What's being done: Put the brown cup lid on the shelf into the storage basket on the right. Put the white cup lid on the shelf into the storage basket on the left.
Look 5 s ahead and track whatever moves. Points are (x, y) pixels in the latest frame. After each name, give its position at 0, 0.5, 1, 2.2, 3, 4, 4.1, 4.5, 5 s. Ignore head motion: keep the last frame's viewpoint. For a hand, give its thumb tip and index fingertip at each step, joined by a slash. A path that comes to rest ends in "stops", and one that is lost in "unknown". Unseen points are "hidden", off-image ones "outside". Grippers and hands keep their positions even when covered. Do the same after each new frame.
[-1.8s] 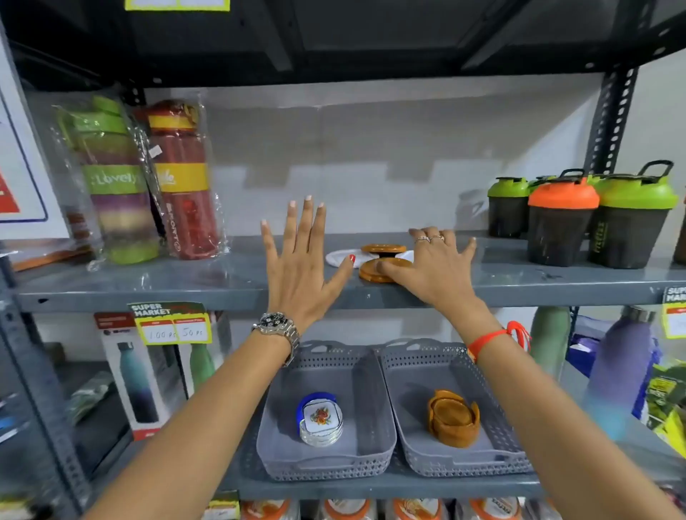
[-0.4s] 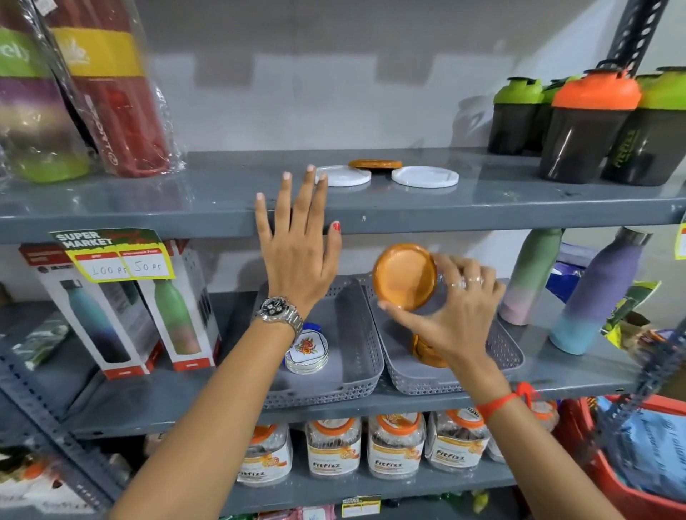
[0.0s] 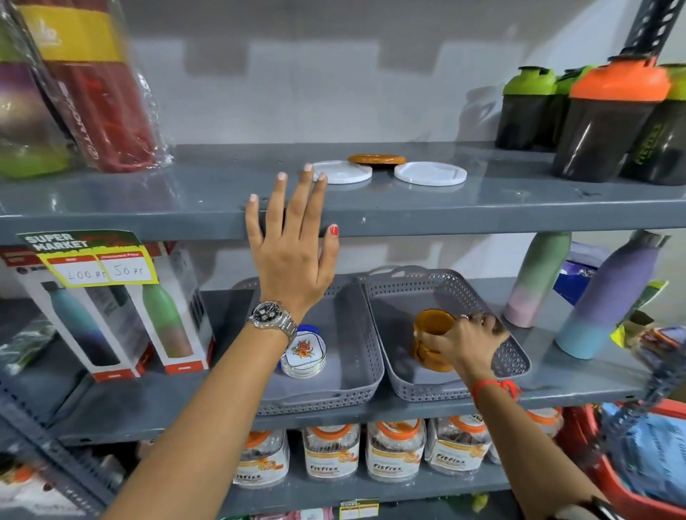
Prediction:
brown round lid: (434, 323) (433, 333) (442, 340) (442, 340) (442, 340) hidden hidden hidden hidden
brown round lid: (376, 160) (376, 160) (376, 160) (359, 98) (419, 161) (433, 331) (434, 332) (441, 341) (441, 341)
right hand: (417, 332)/(458, 332) (427, 341)/(450, 336) (478, 225)/(467, 222) (334, 119)/(389, 100) (390, 202)/(451, 143) (419, 346)/(453, 338) (421, 341)/(454, 335) (480, 247)/(472, 240) (396, 179)/(449, 163)

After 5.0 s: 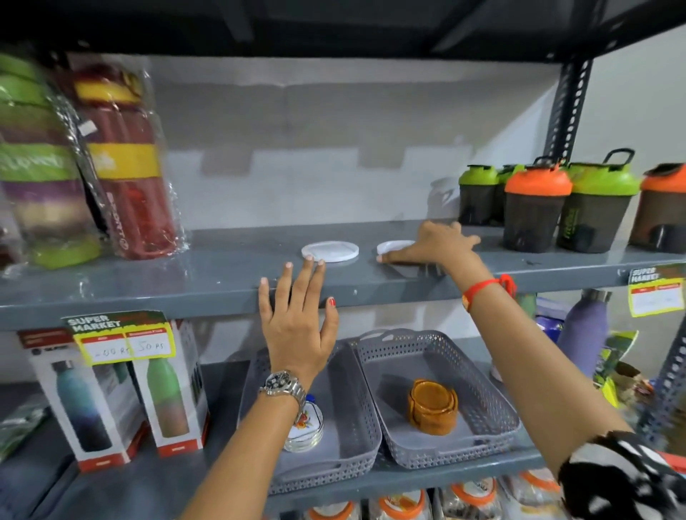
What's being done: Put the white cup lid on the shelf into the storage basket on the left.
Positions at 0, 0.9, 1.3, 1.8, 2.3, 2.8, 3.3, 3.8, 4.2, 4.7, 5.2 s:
white floral lid: (399, 250) (387, 200) (417, 170) (420, 188) (374, 389) (318, 416) (306, 415) (301, 415) stops
white floral lid: (330, 252) (330, 252) (330, 252) (330, 252) (330, 252) (330, 252) (330, 252) (330, 252) (330, 252) (325, 251) (329, 198)
left hand: (327, 293)/(314, 257) (328, 294)/(316, 260) (328, 294)/(317, 259) (327, 292)/(316, 259) (326, 294)/(317, 261) (326, 294)/(316, 260) (325, 293)/(315, 261) (326, 294)/(315, 260) (328, 294)/(316, 261) (320, 297)/(306, 255) (272, 289)/(258, 251)
right hand: (379, 258)/(420, 242) (356, 240)/(417, 183) (409, 205)/(387, 186) (462, 206)/(382, 200) (402, 370)/(362, 376) (333, 411)/(324, 410) (328, 419)/(321, 419) (347, 392)/(342, 384) (384, 231)/(375, 216) (309, 261)/(345, 246) (308, 226)/(362, 181)

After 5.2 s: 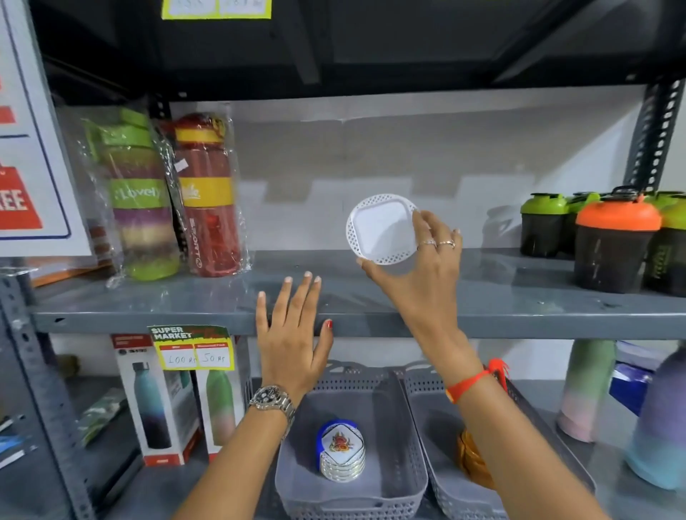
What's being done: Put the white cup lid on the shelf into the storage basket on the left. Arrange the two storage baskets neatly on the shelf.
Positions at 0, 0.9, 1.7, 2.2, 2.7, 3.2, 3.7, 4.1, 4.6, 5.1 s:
white floral lid: (384, 228) (425, 226) (347, 441) (348, 449) (346, 444) (346, 444) (346, 442) (341, 441) stops
left hand: (325, 314)/(313, 276) (326, 313)/(314, 278) (326, 311)/(316, 277) (327, 312)/(317, 278) (327, 312)/(317, 280) (321, 325)/(305, 288) (295, 408)/(316, 422) (300, 408)/(338, 427) (309, 395)/(326, 420) (437, 385)/(451, 407)
right hand: (362, 256)/(417, 212) (475, 231)/(396, 224) (373, 441)/(355, 449) (360, 459)/(356, 454) (362, 450)/(365, 442) (369, 445)/(368, 451) (367, 470)/(362, 421) (359, 476)/(349, 436) (353, 464)/(365, 421) (499, 415)/(499, 425)

